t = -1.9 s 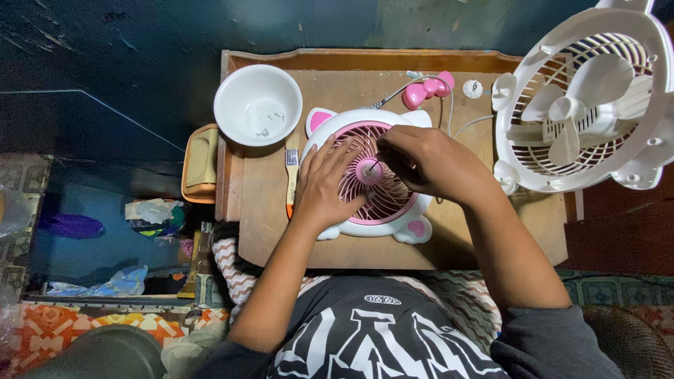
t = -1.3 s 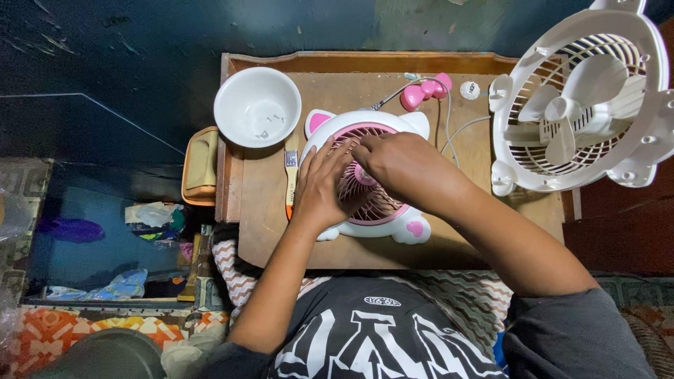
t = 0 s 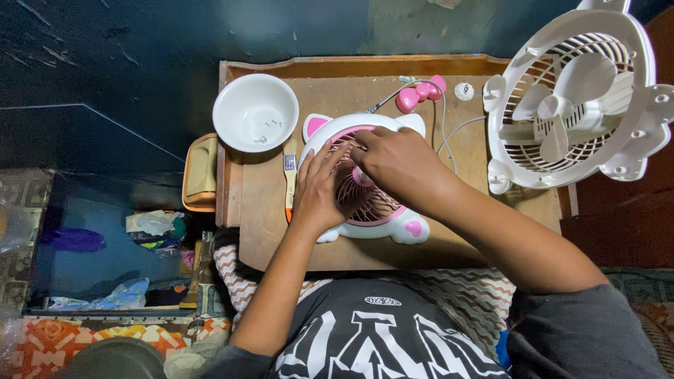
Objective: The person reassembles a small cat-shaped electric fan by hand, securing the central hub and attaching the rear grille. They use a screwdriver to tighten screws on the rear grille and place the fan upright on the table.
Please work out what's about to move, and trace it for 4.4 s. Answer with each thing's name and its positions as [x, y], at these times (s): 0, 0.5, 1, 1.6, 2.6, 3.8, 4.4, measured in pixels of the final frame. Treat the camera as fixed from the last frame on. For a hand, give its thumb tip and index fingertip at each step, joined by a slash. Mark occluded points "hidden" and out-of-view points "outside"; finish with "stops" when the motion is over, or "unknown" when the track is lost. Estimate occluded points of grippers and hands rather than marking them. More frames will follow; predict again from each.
left hand: [364, 197]/[353, 162] [364, 198]/[353, 160] [364, 198]/[356, 157] [363, 197]/[354, 160] [360, 199]/[356, 156] [362, 181]/[361, 167] [362, 180]/[364, 170]
right hand: [372, 164]/[365, 154] [376, 169]/[379, 168] [384, 168]/[385, 168] [373, 169]/[375, 168] [381, 173]/[383, 170] [391, 157]/[392, 168] [387, 157]/[392, 170]

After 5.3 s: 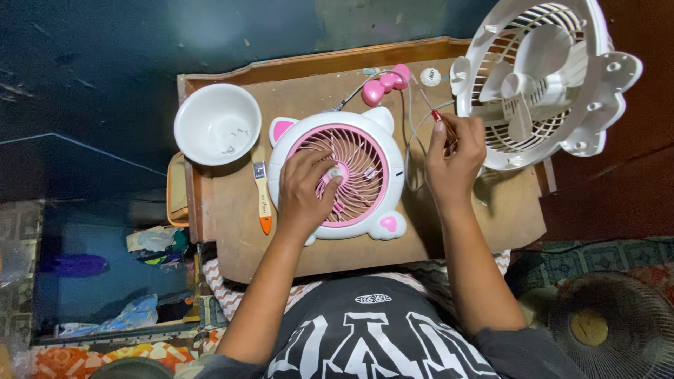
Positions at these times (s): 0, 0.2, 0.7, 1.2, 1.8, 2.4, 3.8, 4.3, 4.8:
screwdriver with amber handle: [439, 120] [442, 125] [426, 134] [423, 127] hidden hidden [413, 135] stops
small round white hub cap with logo: [430, 77] [430, 77] [430, 77] [430, 77] hidden hidden [330, 175] stops
left hand: [338, 179]/[334, 165] [338, 178]/[335, 163] [339, 177]/[336, 162] [339, 178]/[336, 163] [339, 177]/[335, 159] [338, 177]/[334, 161] [320, 189]/[321, 156] [322, 191]/[322, 160] [325, 189]/[324, 163]
right hand: [440, 125]/[441, 118] [442, 129]/[445, 121] [424, 140]/[428, 133] [424, 124]/[433, 120] [422, 81]/[432, 47] [424, 78]/[422, 73] [334, 187]/[329, 166] [336, 189]/[330, 169] [341, 186]/[332, 171]

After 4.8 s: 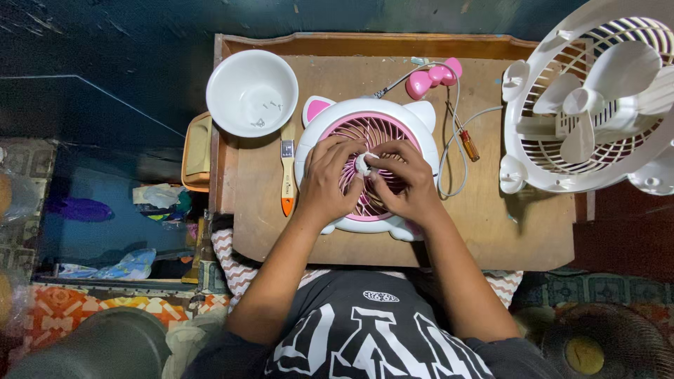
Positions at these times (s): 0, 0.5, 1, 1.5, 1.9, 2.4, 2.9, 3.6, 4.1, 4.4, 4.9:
left hand: [358, 177]/[361, 149] [368, 179]/[362, 147] [363, 177]/[361, 146] [367, 179]/[368, 150] [366, 178]/[364, 151] [371, 179]/[360, 150] [371, 179]/[358, 152] [366, 178]/[365, 149] [363, 178]/[361, 149] [360, 177]/[363, 150] [366, 178]/[361, 149]

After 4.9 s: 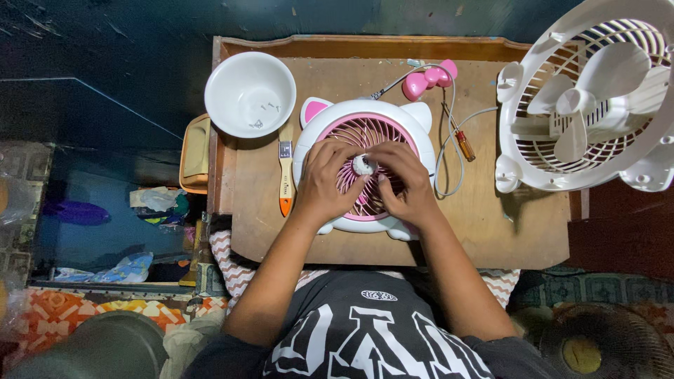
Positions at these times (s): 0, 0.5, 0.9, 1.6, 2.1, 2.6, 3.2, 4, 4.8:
right hand: [383, 180]/[372, 157] [371, 177]/[371, 154] [374, 174]/[370, 156] [376, 173]/[375, 158] [379, 171]/[374, 153] [380, 168]/[380, 152] [376, 169]/[373, 152] [379, 165]/[377, 153] [382, 165]/[382, 156]

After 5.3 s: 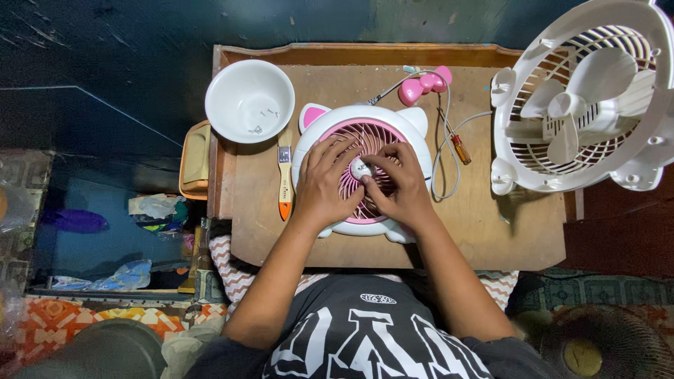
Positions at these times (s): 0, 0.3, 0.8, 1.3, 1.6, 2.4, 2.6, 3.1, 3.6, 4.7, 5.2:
right hand: [366, 181]/[366, 158] [368, 177]/[378, 165] [367, 178]/[368, 158] [368, 178]/[376, 169] [368, 179]/[368, 160] [367, 179]/[373, 165] [367, 179]/[370, 161] [367, 177]/[374, 169] [368, 177]/[369, 159] [368, 181]/[363, 154] [359, 180]/[370, 160]

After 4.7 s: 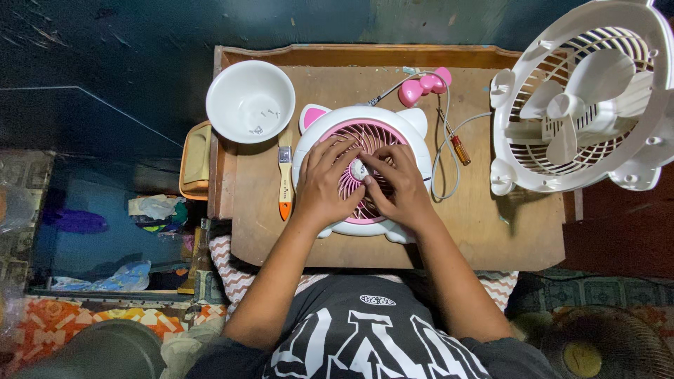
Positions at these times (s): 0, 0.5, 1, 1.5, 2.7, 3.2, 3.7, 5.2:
left hand: [362, 189]/[358, 149] [355, 189]/[360, 148] [356, 187]/[360, 148] [356, 187]/[359, 148] [311, 154]/[329, 142] [328, 162]/[338, 147] [333, 169]/[340, 149] [336, 170]/[339, 147]
right hand: [368, 180]/[363, 153] [359, 180]/[370, 160] [358, 181]/[368, 159] [359, 182]/[365, 156] [371, 181]/[378, 166] [352, 180]/[363, 162] [355, 184]/[358, 162] [343, 175]/[371, 166]

